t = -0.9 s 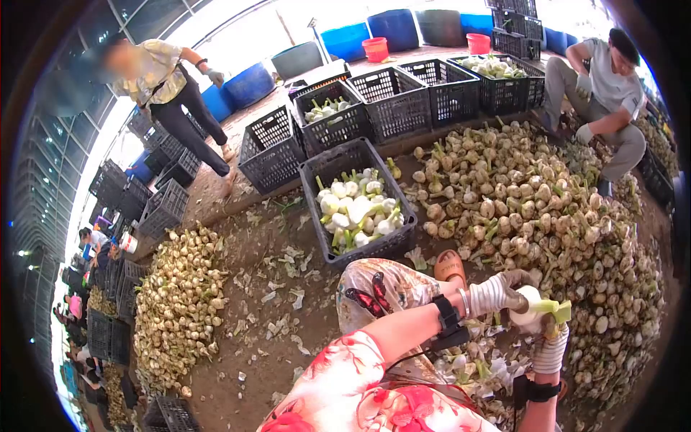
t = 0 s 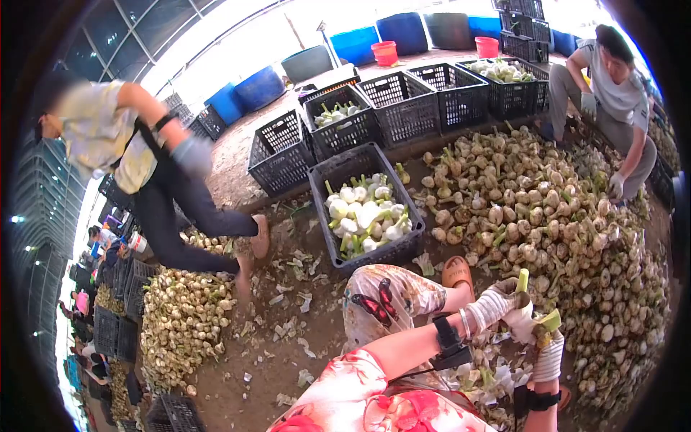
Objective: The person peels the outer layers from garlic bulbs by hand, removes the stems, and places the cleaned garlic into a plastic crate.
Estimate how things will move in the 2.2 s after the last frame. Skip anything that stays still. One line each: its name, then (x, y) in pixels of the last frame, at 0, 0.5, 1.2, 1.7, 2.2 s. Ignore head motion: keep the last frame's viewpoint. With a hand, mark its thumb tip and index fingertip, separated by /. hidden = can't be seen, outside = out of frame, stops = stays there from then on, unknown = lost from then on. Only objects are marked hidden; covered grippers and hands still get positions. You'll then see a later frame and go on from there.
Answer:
white garlic bulb with green stem: (519, 301) (520, 287) (499, 278) (417, 223) hidden
small knife with yellow-green handle: (551, 321) (494, 364) (532, 353) hidden hidden
left hand: (528, 296)/(527, 288) (512, 256)/(525, 270) (487, 262)/(503, 268) (427, 215)/(438, 219) (497, 324)/(500, 322)
right hand: (541, 326)/(539, 324) (496, 370)/(498, 367) (523, 340)/(519, 335) (520, 362)/(522, 360) (524, 295)/(527, 289)

